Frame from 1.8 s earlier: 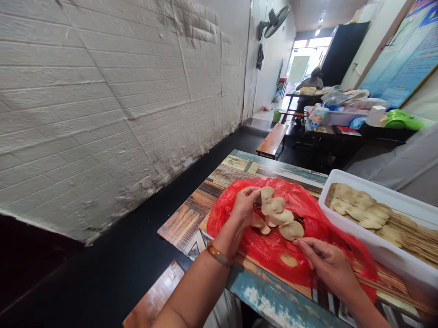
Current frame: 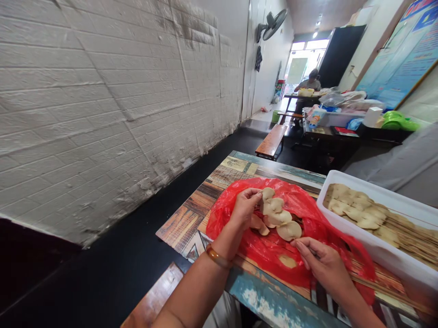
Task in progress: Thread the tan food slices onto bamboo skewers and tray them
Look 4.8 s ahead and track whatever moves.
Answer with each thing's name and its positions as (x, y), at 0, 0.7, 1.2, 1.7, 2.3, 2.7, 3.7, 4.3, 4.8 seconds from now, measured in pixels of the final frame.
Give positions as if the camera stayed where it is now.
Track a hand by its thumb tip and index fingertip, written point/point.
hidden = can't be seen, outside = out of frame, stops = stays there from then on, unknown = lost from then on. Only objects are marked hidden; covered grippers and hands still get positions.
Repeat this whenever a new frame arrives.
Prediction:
bamboo skewer with tan slices: (281, 218) (279, 218) (280, 218) (282, 216) (283, 214) (285, 213) (280, 205) (278, 206) (275, 209)
left hand: (265, 195)/(264, 195) (267, 194)/(269, 197) (269, 195)/(269, 198) (265, 190)/(273, 196) (268, 194)/(271, 196) (281, 207)/(284, 202) (277, 202)/(279, 199) (272, 198)/(275, 199) (272, 198)/(269, 202)
right hand: (297, 245)/(292, 249) (295, 245)/(289, 249) (294, 243)/(289, 249) (297, 240)/(291, 247) (297, 239)/(293, 245) (297, 239)/(290, 243) (298, 239)/(291, 240) (297, 239)/(289, 240) (294, 241)/(288, 243)

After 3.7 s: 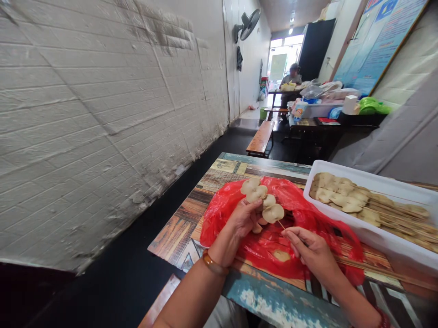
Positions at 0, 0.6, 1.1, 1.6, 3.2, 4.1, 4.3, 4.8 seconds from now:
bamboo skewer with tan slices: (268, 203) (266, 204) (264, 207) (271, 202) (261, 208) (265, 201) (271, 201) (273, 192)
left hand: (264, 201)/(266, 197) (258, 197)/(262, 198) (258, 198)/(256, 202) unknown
right hand: (288, 234)/(282, 235) (286, 234)/(281, 236) (284, 237)/(279, 239) (289, 231)/(283, 233) (285, 236)/(280, 240) (289, 230)/(283, 234) (289, 227)/(284, 234) (311, 216)/(300, 215)

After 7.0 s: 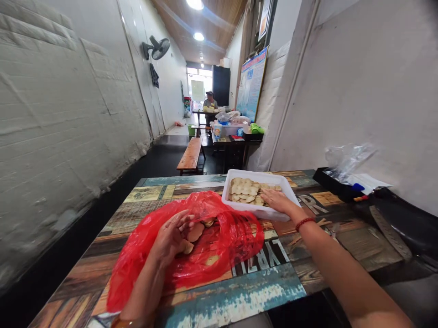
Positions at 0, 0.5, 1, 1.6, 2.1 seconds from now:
left hand: (182, 216)/(188, 212) (184, 216)/(188, 212) (196, 220)/(199, 214) (179, 274)/(185, 259) (201, 286)/(203, 275)
right hand: (262, 199)/(261, 192) (294, 186)/(286, 181) (316, 246)/(296, 229) (293, 236)/(289, 238) (254, 260)/(249, 257)

